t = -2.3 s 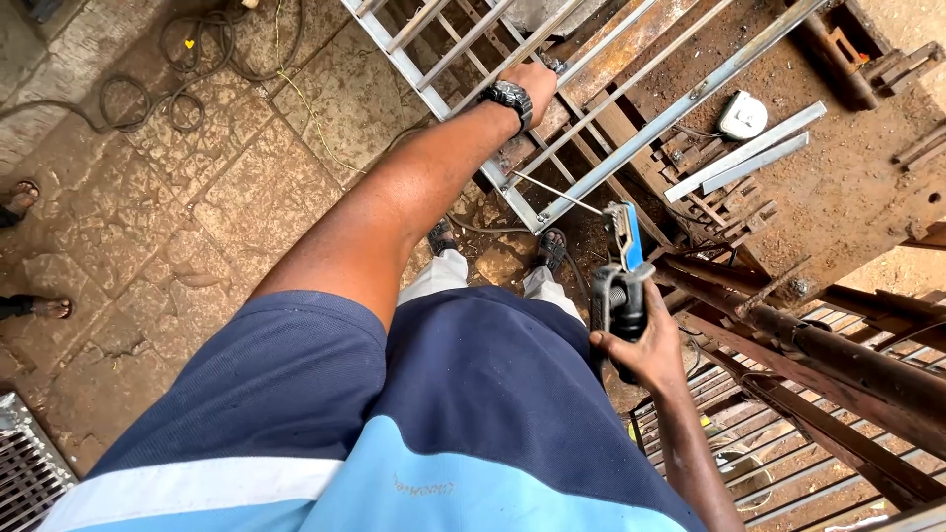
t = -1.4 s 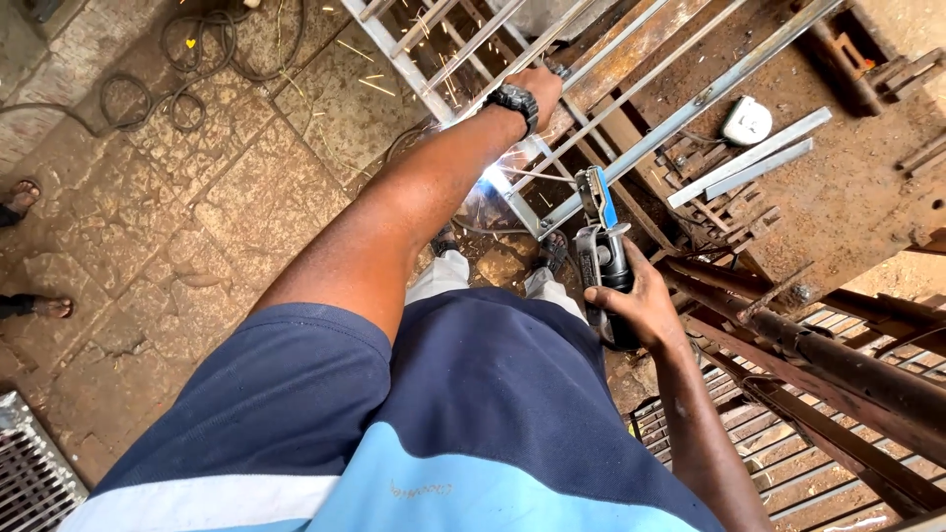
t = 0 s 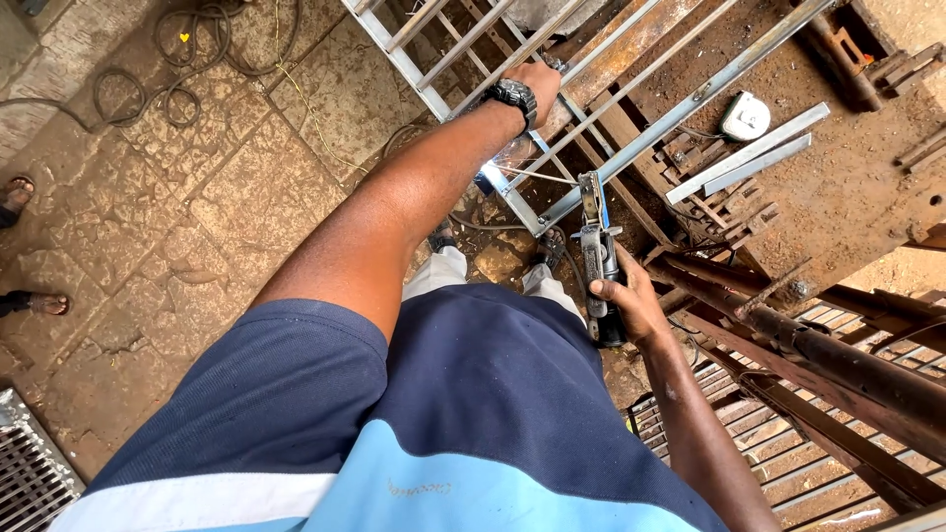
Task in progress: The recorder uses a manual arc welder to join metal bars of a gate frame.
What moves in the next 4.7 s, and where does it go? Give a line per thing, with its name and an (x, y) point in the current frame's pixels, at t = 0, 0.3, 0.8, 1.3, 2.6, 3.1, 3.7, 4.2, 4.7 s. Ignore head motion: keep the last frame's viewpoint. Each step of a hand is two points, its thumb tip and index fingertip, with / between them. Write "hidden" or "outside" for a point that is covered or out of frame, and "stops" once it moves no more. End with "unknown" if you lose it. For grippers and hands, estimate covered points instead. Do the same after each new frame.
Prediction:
black and blue welding electrode holder with rod: (599, 262) (599, 263) (609, 273) (575, 318) (554, 256) (570, 254) (607, 241) (610, 219) (600, 254)
left hand: (532, 105)/(534, 99) (532, 101)/(538, 93) (530, 95)/(532, 94) (557, 71)/(546, 70) (536, 66)/(542, 60) (536, 71)/(545, 54) (541, 79)/(543, 65) (538, 87)/(539, 70) (512, 89)/(504, 70)
right hand: (594, 285)/(603, 242) (596, 283)/(604, 243) (605, 304)/(615, 257) (548, 337)/(608, 311) (528, 289)/(589, 244) (551, 285)/(607, 245) (597, 263)/(628, 230) (608, 235)/(621, 207) (589, 274)/(620, 233)

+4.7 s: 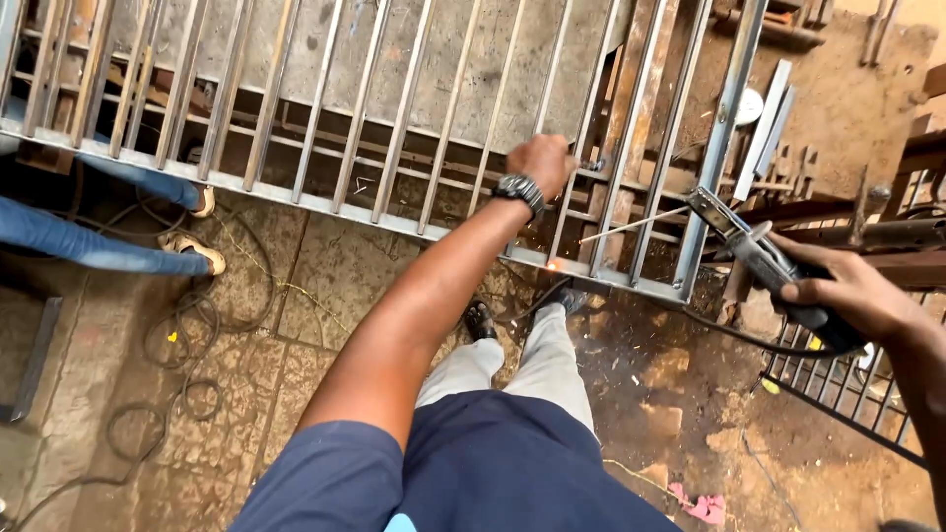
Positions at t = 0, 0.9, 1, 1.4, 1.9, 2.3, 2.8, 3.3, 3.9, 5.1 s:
black and blue welding electrode holder with rod: (772, 267) (702, 234) (697, 234) (692, 227) (674, 233) (671, 239) (668, 246) (677, 235) (676, 251) (618, 240)
left hand: (575, 173)/(557, 162) (534, 153)/(534, 142) (534, 153)/(534, 142) (537, 152)/(535, 145) (535, 153)/(533, 143) (536, 166)/(535, 153) (537, 173)/(533, 163) (539, 170)/(538, 157) (520, 145)/(506, 130) (504, 170)/(505, 162)
right hand: (782, 295)/(772, 235) (716, 268)/(728, 209) (714, 268)/(720, 206) (704, 258)/(716, 201) (693, 268)/(690, 204) (680, 274)/(682, 216) (675, 265)/(675, 229) (694, 264)/(692, 223) (693, 290)/(696, 231) (632, 275)/(638, 215)

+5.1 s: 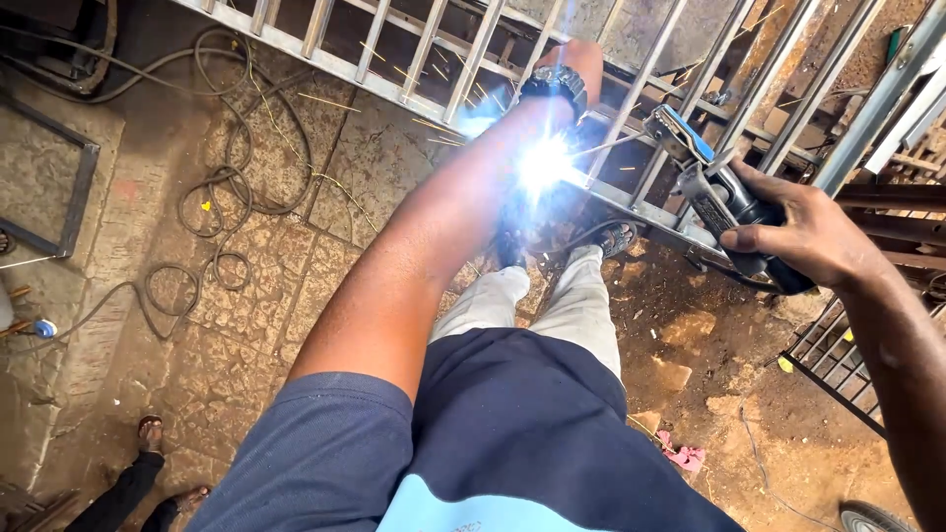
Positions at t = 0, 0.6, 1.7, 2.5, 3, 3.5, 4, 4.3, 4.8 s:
black and blue welding electrode holder with rod: (720, 195) (697, 224) (723, 207) (725, 261) (672, 262) (672, 260) (674, 243) (674, 228) (678, 220)
left hand: (579, 88)/(581, 77) (566, 110)/(564, 98) (561, 98)/(562, 91) (543, 84)/(521, 76) (556, 101)/(547, 94) (566, 97)/(551, 92) (566, 104)/(550, 91) (563, 105)/(550, 91) (560, 111)/(546, 97)
right hand: (734, 241)/(746, 168) (697, 273)/(717, 195) (740, 262)/(747, 182) (714, 309)/(753, 240) (666, 313)/(709, 245) (664, 307)/(712, 241) (669, 290)/(704, 220) (668, 274)/(701, 203) (683, 262)/(698, 202)

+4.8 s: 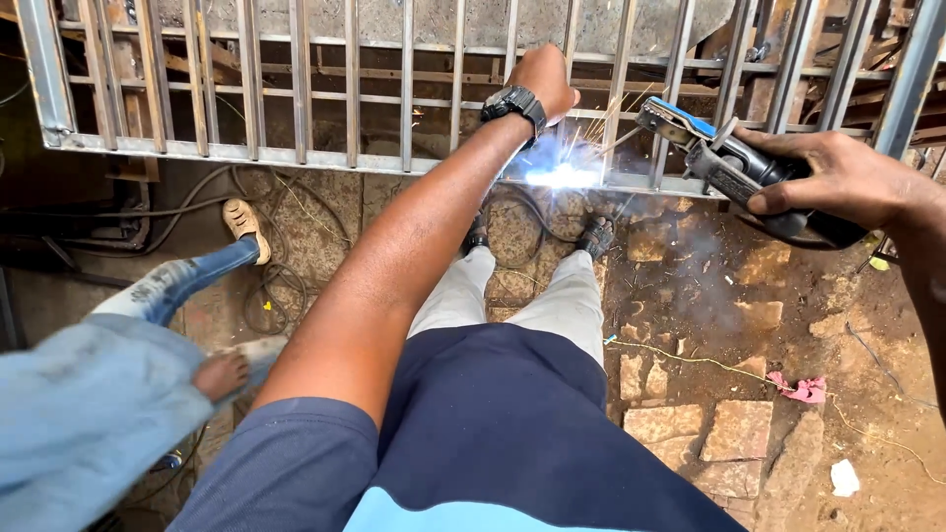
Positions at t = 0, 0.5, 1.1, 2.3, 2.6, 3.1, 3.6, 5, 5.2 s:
black and blue welding electrode holder with rod: (738, 167) (737, 165) (772, 178) (690, 180) (687, 171) (675, 173) (693, 165) (721, 134) (756, 120)
left hand: (574, 95)/(556, 86) (572, 98)/(556, 90) (545, 41)/(521, 44) (543, 57)/(531, 59) (544, 56)/(532, 57) (547, 61)/(536, 60) (547, 66)/(537, 64) (557, 65)/(559, 62) (557, 63)/(555, 64)
right hand: (759, 210)/(755, 141) (762, 194)/(745, 139) (786, 212)/(793, 147) (700, 227)/(710, 141) (697, 225)/(713, 132) (680, 244)/(712, 140) (707, 213)/(725, 138) (753, 159)/(744, 116) (787, 166)/(772, 106)

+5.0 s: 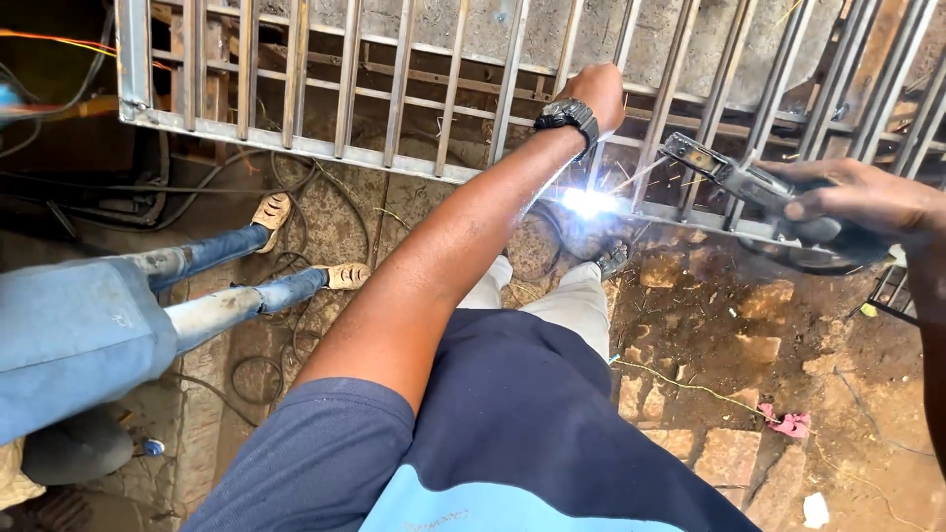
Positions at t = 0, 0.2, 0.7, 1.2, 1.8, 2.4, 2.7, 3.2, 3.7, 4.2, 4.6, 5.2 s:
black and blue welding electrode holder with rod: (757, 188) (794, 179) (770, 217) (717, 234) (664, 215) (658, 208) (657, 201) (658, 203) (660, 202) (665, 203) (747, 244) (704, 380)
left hand: (606, 101)/(607, 97) (607, 99)/(603, 99) (560, 66)/(536, 69) (521, 91)/(521, 88) (541, 95)/(525, 85) (542, 92)/(527, 82) (539, 92)/(526, 82) (544, 95)/(526, 88) (544, 98)/(527, 89) (542, 103)/(526, 94) (540, 92)/(521, 82) (464, 157)/(465, 158)
right hand: (790, 217)/(777, 172) (823, 228)/(808, 168) (770, 267)/(803, 190) (719, 282)/(749, 203) (669, 265)/(696, 182) (661, 261)/(683, 174) (664, 258)/(684, 170) (666, 252)/(681, 170) (671, 240)/(680, 174) (687, 236)/(675, 174) (741, 277)/(774, 212) (691, 404)/(714, 359)

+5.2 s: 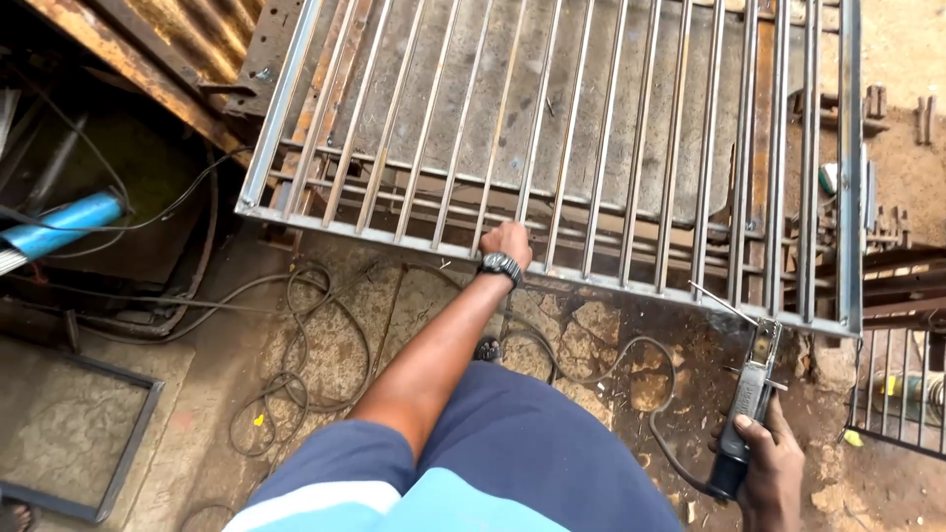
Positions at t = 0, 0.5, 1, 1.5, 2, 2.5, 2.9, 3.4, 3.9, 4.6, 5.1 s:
black and blue welding electrode holder with rod: (748, 403) (703, 474) (663, 401) (697, 285) (705, 263) (689, 239) (679, 250) (674, 248) (671, 253) (671, 247) (671, 246)
left hand: (517, 241)/(517, 242) (506, 237)/(506, 239) (524, 212)/(511, 208) (550, 184)/(545, 185) (556, 201)/(550, 199) (567, 190)/(566, 192) (568, 186)/(566, 189) (567, 189)/(567, 190) (568, 190)/(568, 189) stops
right hand: (742, 422)/(752, 389) (692, 493)/(706, 458) (648, 417)/(693, 384) (684, 308)/(725, 269) (705, 289)/(723, 242) (709, 268)/(704, 215) (697, 270)/(691, 229) (690, 270)/(687, 228) (689, 278)/(685, 233) (694, 263)/(683, 233) (690, 263)/(683, 229)

